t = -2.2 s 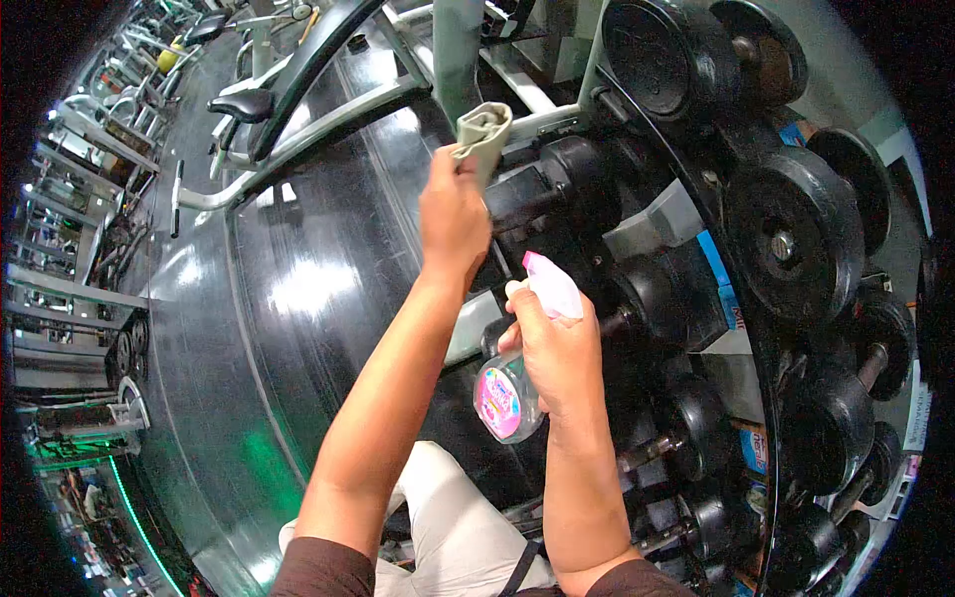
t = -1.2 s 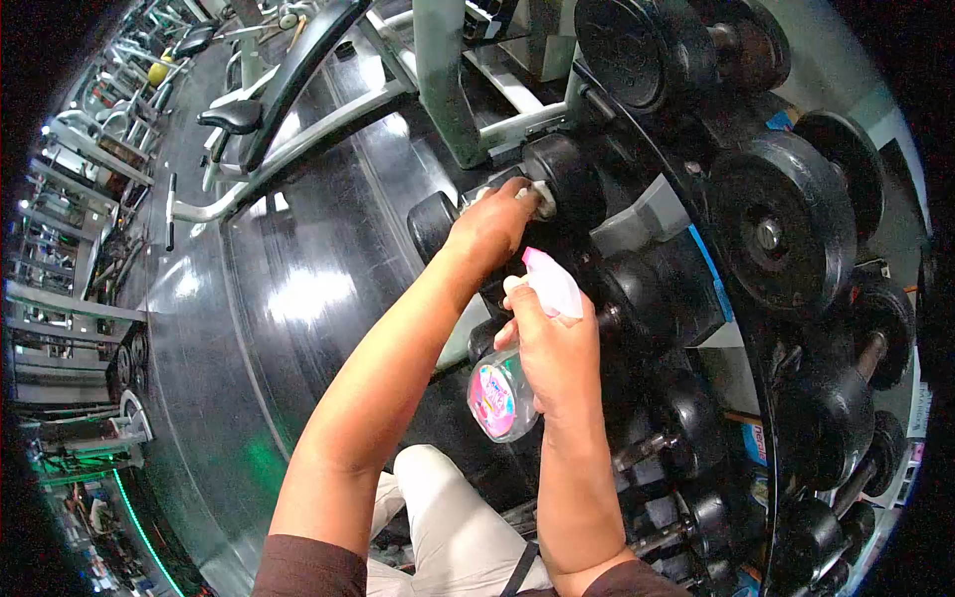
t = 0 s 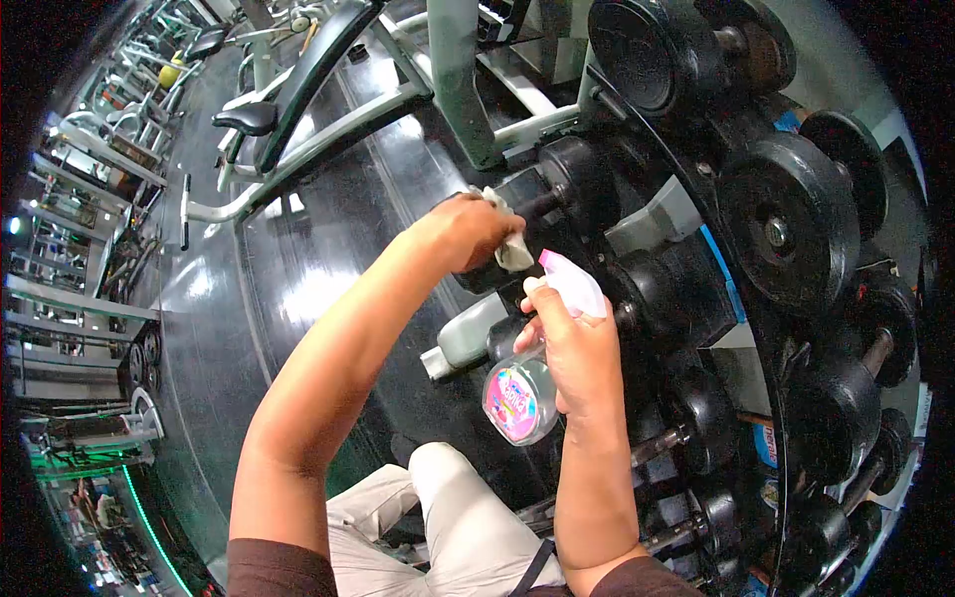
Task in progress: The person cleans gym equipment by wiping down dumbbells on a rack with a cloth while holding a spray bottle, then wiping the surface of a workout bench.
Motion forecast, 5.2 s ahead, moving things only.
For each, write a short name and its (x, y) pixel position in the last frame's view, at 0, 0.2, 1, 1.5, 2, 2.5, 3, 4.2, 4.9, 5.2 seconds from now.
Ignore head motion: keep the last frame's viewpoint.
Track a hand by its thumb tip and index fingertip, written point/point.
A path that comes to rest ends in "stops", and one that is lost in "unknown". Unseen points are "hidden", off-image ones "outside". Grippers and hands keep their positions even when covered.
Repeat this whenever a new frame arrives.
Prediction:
pale green cloth: (507, 239) (506, 248) (537, 197) (482, 149) (487, 140) (582, 177) (590, 168) (612, 195) (591, 163) (534, 127)
clear spray bottle with pink nozzle: (540, 355) (538, 355) (573, 349) (612, 334) stops
left hand: (486, 243)/(504, 230) (479, 260)/(521, 244) (516, 196)/(512, 184) (464, 140)/(459, 140) (472, 132)/(469, 131) (577, 222)/(597, 213) (592, 198)/(604, 175) (590, 260)/(598, 244) (579, 186)/(589, 171) (535, 139)/(521, 143)
right hand: (532, 276)/(532, 260) (530, 278)/(529, 259) (569, 270)/(571, 257) (610, 272)/(615, 286) (609, 273)/(619, 289) (616, 273)/(624, 286) (614, 277)/(623, 292) (610, 275)/(618, 288) (612, 274)/(619, 282) (608, 273)/(617, 289)

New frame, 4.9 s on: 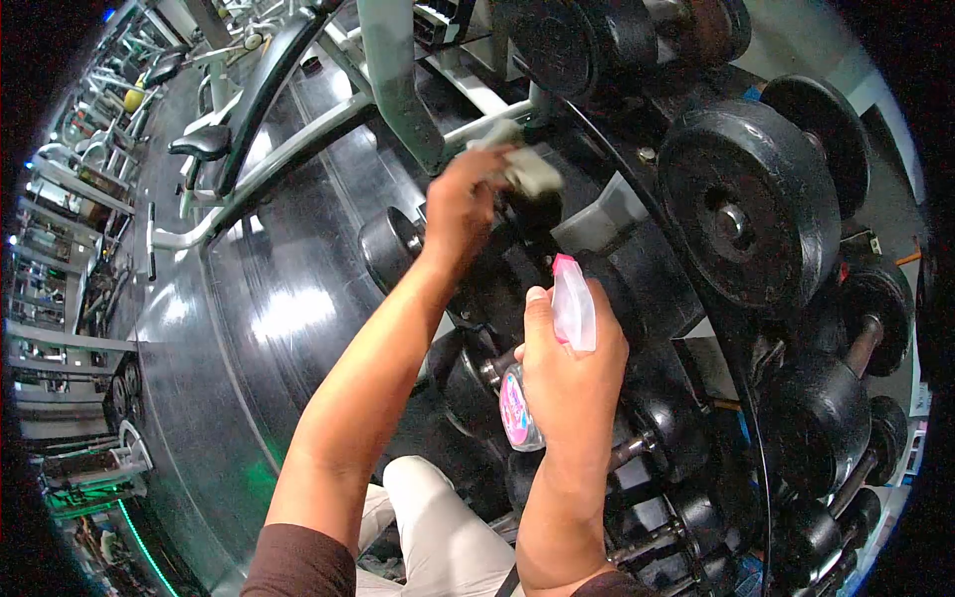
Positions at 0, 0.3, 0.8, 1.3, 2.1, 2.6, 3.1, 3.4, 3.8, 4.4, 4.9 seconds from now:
pale green cloth: (518, 164) (462, 130) (501, 189) (473, 140) (531, 143) (512, 192) (513, 213) (517, 236) (506, 322) (494, 323) (504, 343)
left hand: (507, 191)/(515, 173) (462, 143)/(451, 150) (502, 211)/(489, 207) (481, 159)/(469, 149) (506, 148)/(516, 120) (490, 241)/(512, 232) (506, 237)/(500, 214) (507, 242)/(497, 231) (496, 323)/(506, 297) (481, 315)/(477, 305) (477, 339)/(486, 322)
right hand: (535, 289)/(546, 296) (527, 289)/(541, 306) (520, 294)/(533, 308) (523, 297)/(537, 314) (531, 294)/(548, 314) (532, 298)/(549, 315) (532, 300)/(547, 314) (533, 295)/(548, 310) (531, 293)/(544, 310) (549, 294)/(567, 310) (557, 302)/(571, 319)

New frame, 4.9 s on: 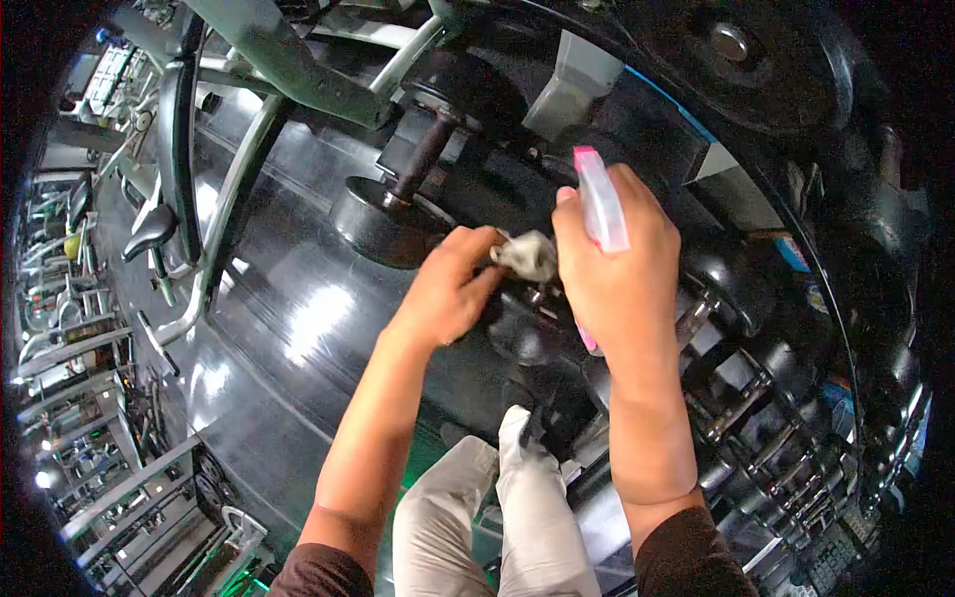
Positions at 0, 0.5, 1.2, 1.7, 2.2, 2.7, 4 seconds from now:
pale green cloth: (527, 257) (522, 272) (513, 289) (435, 336) (405, 292) (511, 326) (501, 324)
clear spray bottle with pink nozzle: (597, 261) (612, 364) (589, 403) (533, 437) (552, 461) (562, 472) (572, 478)
left hand: (498, 265)/(499, 243) (496, 276)/(503, 258) (468, 307)/(514, 288) (426, 347)/(424, 334) (408, 317)/(410, 312) (497, 373)/(523, 369) (478, 362)/(507, 358)
right hand: (567, 192)/(590, 205) (603, 312)/(620, 322) (582, 358)/(599, 367) (512, 396)/(534, 401) (541, 424)/(560, 430) (553, 434)/(569, 437) (563, 445)/(579, 449)

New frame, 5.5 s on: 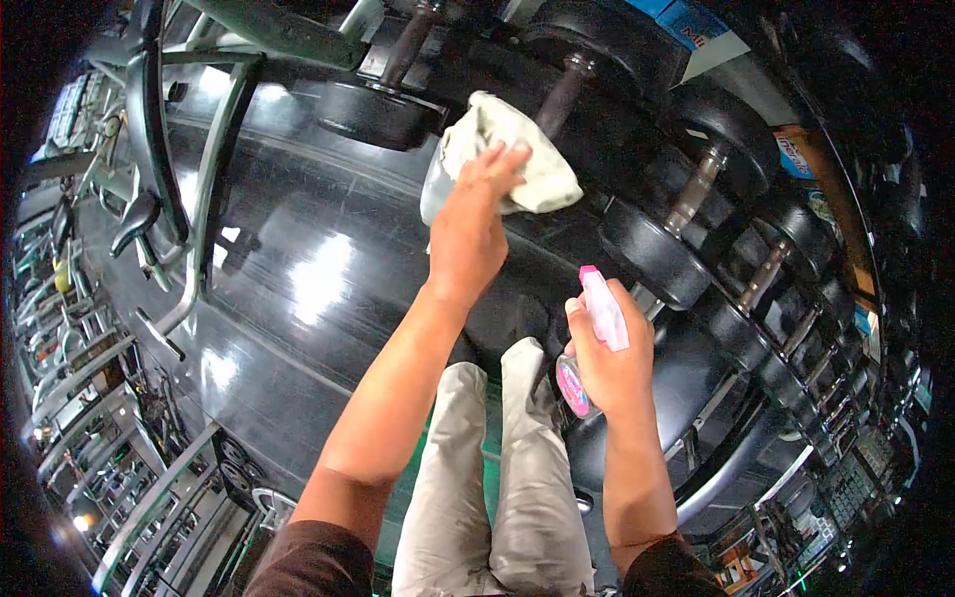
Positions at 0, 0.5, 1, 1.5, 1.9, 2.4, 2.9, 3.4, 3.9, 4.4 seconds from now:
pale green cloth: (507, 154) (502, 222) (450, 192) (499, 220) (532, 233) (528, 234) (522, 236) (511, 234) (537, 237) (436, 187)
clear spray bottle with pink nozzle: (588, 346) (594, 354) (608, 360) (612, 348) (613, 351) (615, 343) (608, 345) (617, 340) (617, 319) (634, 302)
left hand: (497, 195)/(520, 164) (495, 213)/(487, 215) (461, 189)/(464, 174) (513, 216)/(505, 208) (503, 221)/(502, 210) (481, 192)/(487, 188) (521, 233)/(511, 228) (485, 215)/(483, 207) (482, 208)/(501, 211) (415, 181)/(411, 172)
right hand: (570, 305)/(583, 306) (576, 313)/(589, 316) (595, 321)/(607, 323) (600, 305)/(613, 312) (598, 310)/(613, 317) (600, 301)/(615, 306) (596, 302)/(605, 307) (602, 299)/(616, 304) (598, 273)/(614, 277) (616, 253)/(628, 262)

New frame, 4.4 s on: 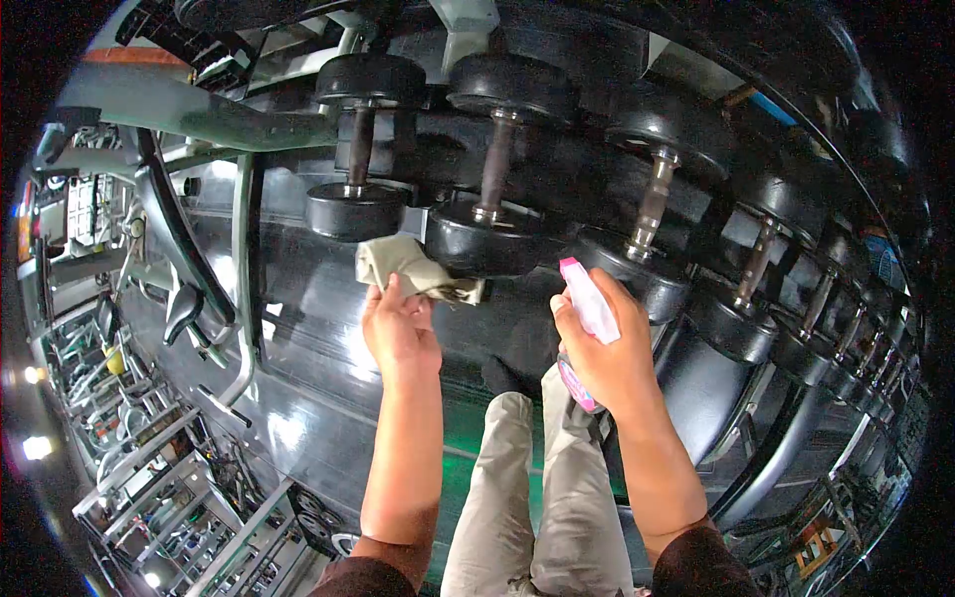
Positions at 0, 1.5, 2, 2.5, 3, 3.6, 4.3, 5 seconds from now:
pale green cloth: (410, 270) (488, 203) (556, 229) (510, 137) (501, 198) (520, 159) (518, 156) (456, 164)
clear spray bottle with pink nozzle: (583, 340) (595, 359) (563, 372) (553, 367) (552, 382) (559, 380) (558, 370) (563, 366)
left hand: (390, 271)/(388, 263) (483, 205)/(496, 182) (530, 223)/(542, 205) (485, 156)/(514, 133) (451, 195)/(494, 198) (479, 165)/(519, 155) (481, 166)/(523, 156) (444, 172)/(445, 149)
right hand: (557, 301)/(574, 304) (573, 323)/(589, 320) (544, 331)/(557, 330) (537, 328)/(549, 323) (531, 347)/(548, 333) (538, 346)/(555, 338) (535, 337)/(551, 325) (542, 331)/(559, 322)

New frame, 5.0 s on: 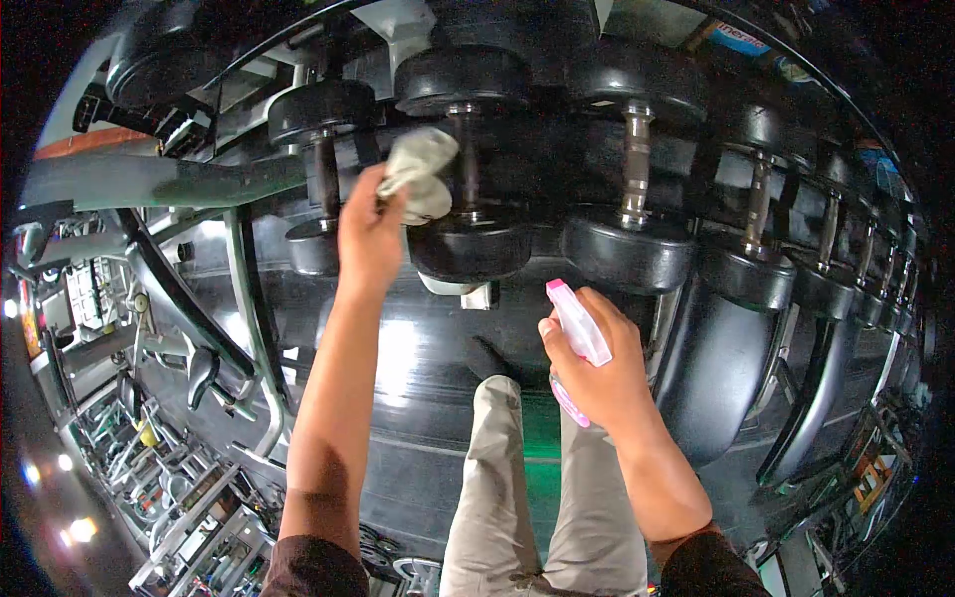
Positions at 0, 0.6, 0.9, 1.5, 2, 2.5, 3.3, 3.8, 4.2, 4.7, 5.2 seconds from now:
pale green cloth: (419, 173) (355, 152) (344, 108) (447, 71) (430, 54) (461, 58) (509, 52) (470, 59) (385, 66) (510, 39) (369, 76)
clear spray bottle with pink nozzle: (575, 358) (529, 202) (548, 200) (599, 214) (597, 244) (597, 275) (634, 293) (621, 303) (623, 308) (599, 316) (627, 354)
left hand: (409, 184)/(405, 160) (340, 165)/(337, 150) (329, 116)/(322, 101) (433, 118)/(463, 92) (430, 69)/(429, 46) (461, 109)/(492, 79) (539, 114)/(555, 102) (449, 112)/(476, 94) (377, 72)/(371, 62) (499, 29)/(496, 28) (359, 81)/(362, 74)
right hand: (545, 326)/(561, 312) (481, 128)/(491, 139) (502, 125)/(504, 116) (572, 139)/(568, 138) (561, 188)/(567, 196) (571, 214)/(579, 226) (612, 244)/(617, 242) (595, 259)/(603, 259) (596, 269)/(603, 267) (568, 284)/(577, 275) (609, 325)/(618, 314)

